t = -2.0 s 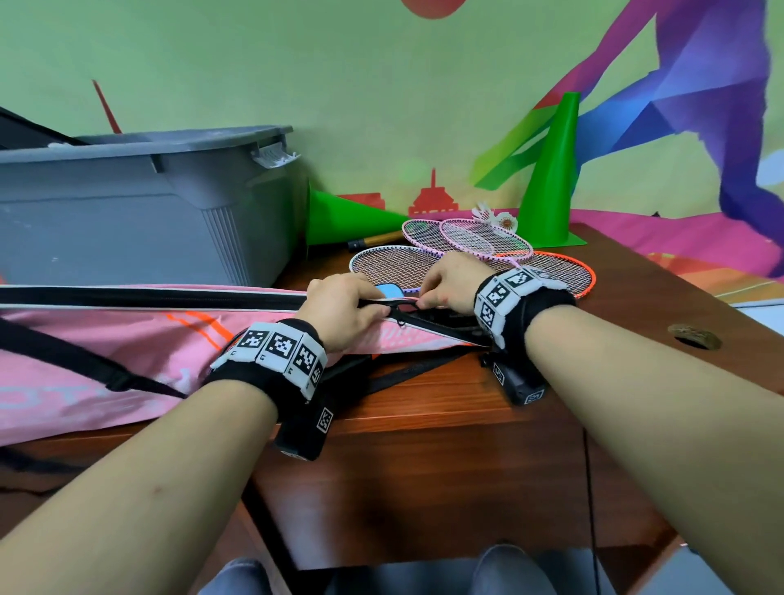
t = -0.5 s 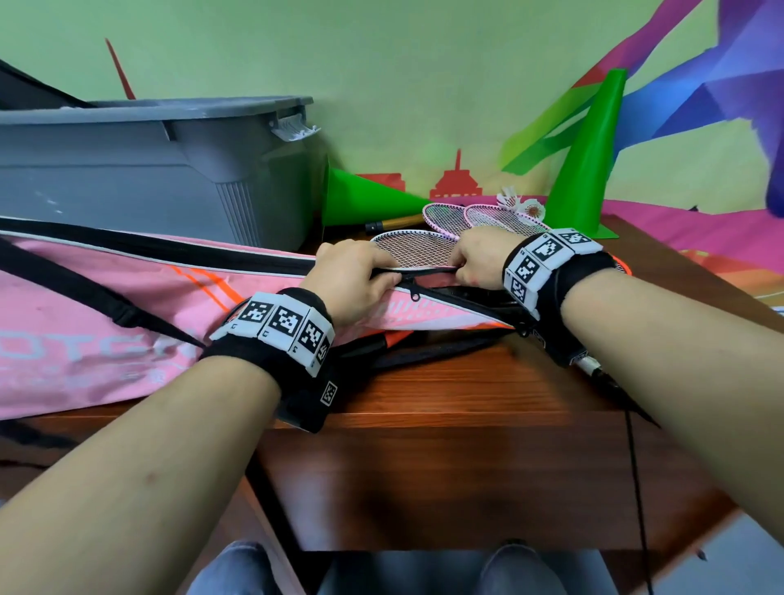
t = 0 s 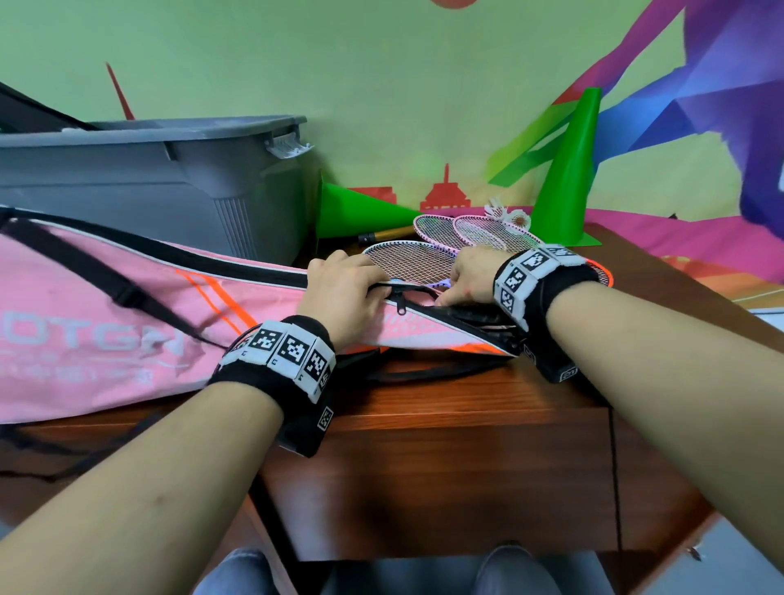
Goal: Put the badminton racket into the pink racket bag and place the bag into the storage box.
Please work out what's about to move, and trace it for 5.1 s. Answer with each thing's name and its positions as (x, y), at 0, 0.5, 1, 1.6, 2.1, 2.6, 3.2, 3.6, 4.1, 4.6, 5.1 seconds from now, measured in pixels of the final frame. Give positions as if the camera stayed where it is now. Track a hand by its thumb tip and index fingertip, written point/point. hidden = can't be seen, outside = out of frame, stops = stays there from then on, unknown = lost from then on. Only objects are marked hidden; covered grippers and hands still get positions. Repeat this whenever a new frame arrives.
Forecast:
pink racket bag: (153, 317) (148, 326) (154, 327) (153, 323) (157, 331) (162, 340) (162, 340) (154, 335) (288, 248) (333, 271) (314, 262)
left hand: (389, 281)/(387, 284) (401, 290)/(401, 289) (385, 272)/(385, 271) (380, 249)/(384, 249) (381, 254)/(382, 258) (376, 259)/(383, 257) (395, 278)/(384, 260) (378, 235)/(376, 237) (326, 97)/(331, 112) (260, 196)/(268, 208) (259, 162)/(273, 168)
right hand: (431, 304)/(464, 302) (469, 292)/(482, 285) (493, 287)/(498, 288) (497, 257)/(509, 262) (404, 282)/(417, 256) (401, 266)/(401, 270) (506, 277)/(516, 288) (510, 238)/(508, 265) (372, 150)/(359, 179) outside/(368, 7) (294, 141)/(308, 149)

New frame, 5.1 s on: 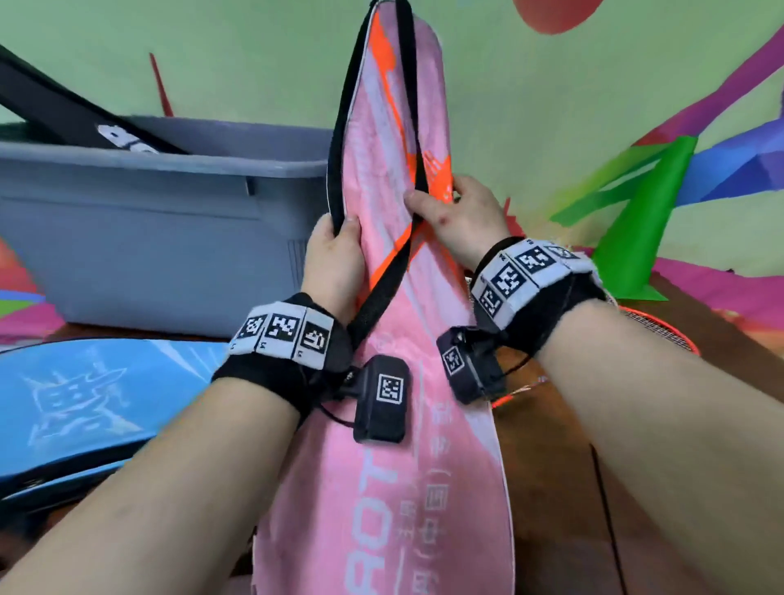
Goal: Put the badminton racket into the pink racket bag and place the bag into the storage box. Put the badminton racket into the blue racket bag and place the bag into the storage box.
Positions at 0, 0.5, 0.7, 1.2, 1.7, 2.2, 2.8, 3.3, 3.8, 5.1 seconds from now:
pink racket bag: (394, 319) (359, 28) outside outside outside (129, 104) (141, 121) stops
left hand: (356, 209)/(368, 215) outside outside outside outside (113, 108)/(111, 118) (113, 91)/(114, 133) (265, 39)/(273, 42) (453, 148)/(460, 141) (514, 377)/(520, 383)
right hand: (406, 191)/(420, 201) outside outside outside outside (153, 136)/(186, 125) (171, 136)/(196, 150) (304, 45)/(295, 32) (493, 162)/(487, 151) (643, 377)/(656, 392)

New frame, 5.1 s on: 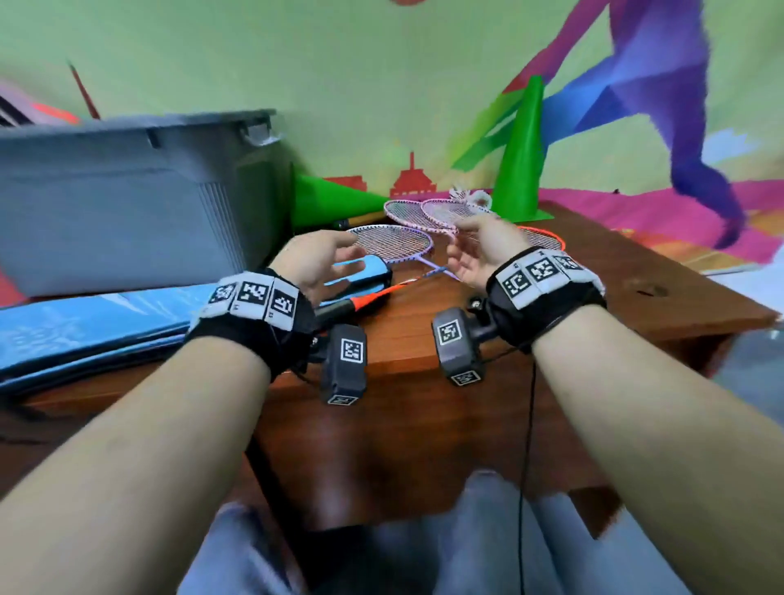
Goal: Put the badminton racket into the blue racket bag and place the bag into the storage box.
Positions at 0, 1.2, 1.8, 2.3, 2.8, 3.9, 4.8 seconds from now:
pair of pink badminton rackets: (456, 231) (463, 234) (427, 195) (384, 231) (396, 233) (282, 302) (284, 297)
left hand: (356, 238)/(359, 239) (406, 277)/(412, 276) (406, 262)/(412, 271) (421, 255)/(422, 257) (424, 237)/(434, 248) (348, 276)/(351, 268) (346, 289)/(341, 280)
right hand: (453, 227)/(455, 230) (522, 291)/(537, 287) (502, 260)/(509, 257) (514, 280)/(508, 278) (546, 296)/(535, 290) (385, 262)/(405, 266) (393, 283)/(397, 281)

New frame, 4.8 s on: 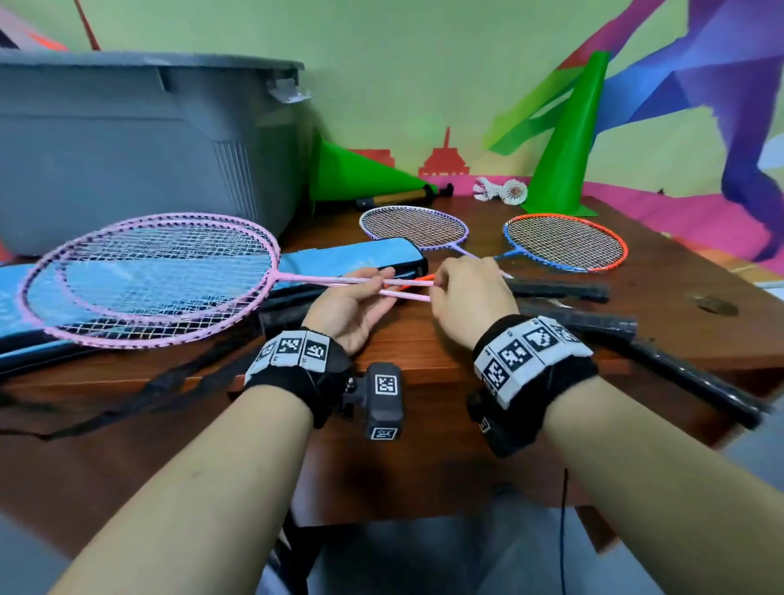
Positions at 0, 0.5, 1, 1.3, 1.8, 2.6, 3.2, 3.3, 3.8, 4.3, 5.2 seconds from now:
pair of pink badminton rackets: (300, 278) (306, 285) (320, 281) (317, 276) (324, 266) (331, 234) (337, 203) (352, 198) (381, 179) (398, 179) (474, 248)
blue racket bag: (135, 288) (135, 288) (135, 288) (135, 288) (135, 288) (135, 288) (135, 288) (135, 288) (146, 279) (144, 265) (171, 288)
left hand: (381, 280)/(378, 270) (384, 281)/(385, 275) (402, 279)/(410, 283) (378, 310)/(365, 305) (312, 276)/(319, 287) (220, 236)/(241, 243) (229, 201)/(243, 202) (245, 191)/(262, 210) (223, 303)/(215, 293) (221, 241)/(224, 235) (221, 254)/(233, 248)
right hand: (439, 278)/(440, 276) (417, 293)/(428, 289) (416, 290)/(424, 300) (417, 288)/(428, 297) (428, 286)/(438, 288) (378, 244)/(408, 270) (343, 191)/(364, 224) (355, 178)/(375, 217) (386, 157)/(411, 203) (408, 163)/(428, 203) (464, 212)/(496, 239)

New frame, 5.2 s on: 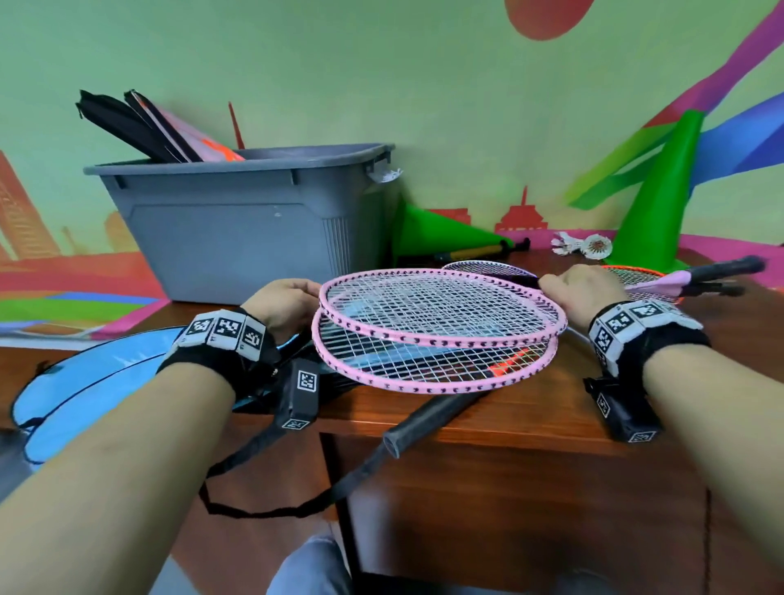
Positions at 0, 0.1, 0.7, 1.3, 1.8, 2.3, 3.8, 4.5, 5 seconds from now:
pair of pink badminton rackets: (551, 315) (550, 318) (541, 309) (535, 310) (539, 316) (525, 311) (489, 311) stops
blue racket bag: (288, 341) (287, 342) (289, 338) (300, 335) (304, 336) (292, 333) (291, 330) (279, 315) (276, 323)
left hand: (325, 313)/(334, 308) (320, 309)/(321, 300) (323, 307)/(322, 295) (319, 305)/(323, 292) (312, 304)/(341, 303) (304, 305)/(335, 292) (335, 296)/(355, 277) (271, 327)/(255, 330) (274, 347)/(285, 336)
right hand: (541, 281)/(574, 308) (540, 283)/(568, 307) (540, 288)/(562, 314) (539, 288)/(562, 315) (539, 296)/(574, 322) (529, 288)/(557, 316) (498, 299)/(521, 321) (509, 299)/(523, 314) (491, 298)/(510, 317)

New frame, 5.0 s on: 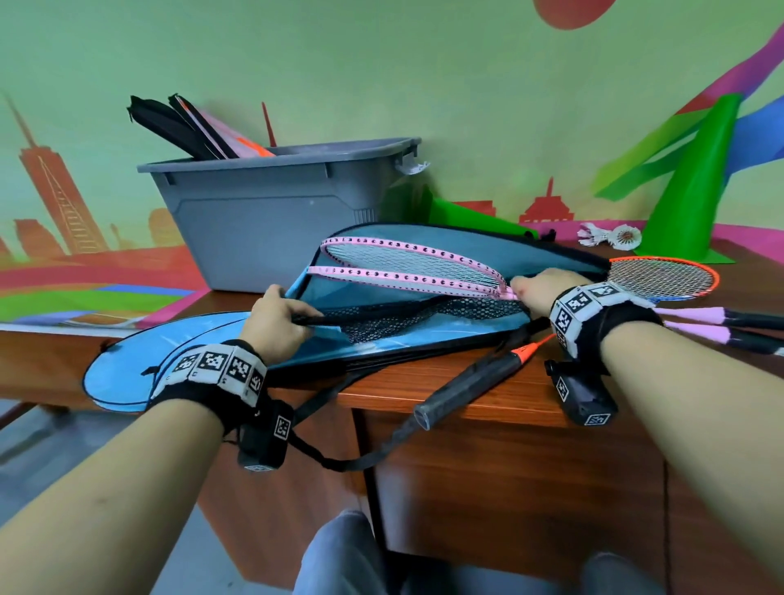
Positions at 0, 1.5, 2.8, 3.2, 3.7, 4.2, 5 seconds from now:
pair of pink badminton rackets: (514, 292) (478, 289) (440, 262) (447, 269) (463, 272) (457, 256) (486, 243)
blue racket bag: (312, 307) (328, 310) (340, 307) (341, 314) (332, 299) (341, 289) (377, 285)
left hand: (311, 328)/(320, 319) (356, 332)/(342, 288) (357, 270)/(331, 271) (367, 271)/(349, 268) (297, 270)/(298, 256) (299, 191)/(296, 201) (344, 214)/(334, 229)
right hand: (516, 283)/(536, 303) (470, 267)/(505, 292) (455, 267)/(460, 266) (438, 272)/(431, 244) (473, 269)/(470, 272) (452, 258)/(444, 257) (483, 249)/(474, 245)

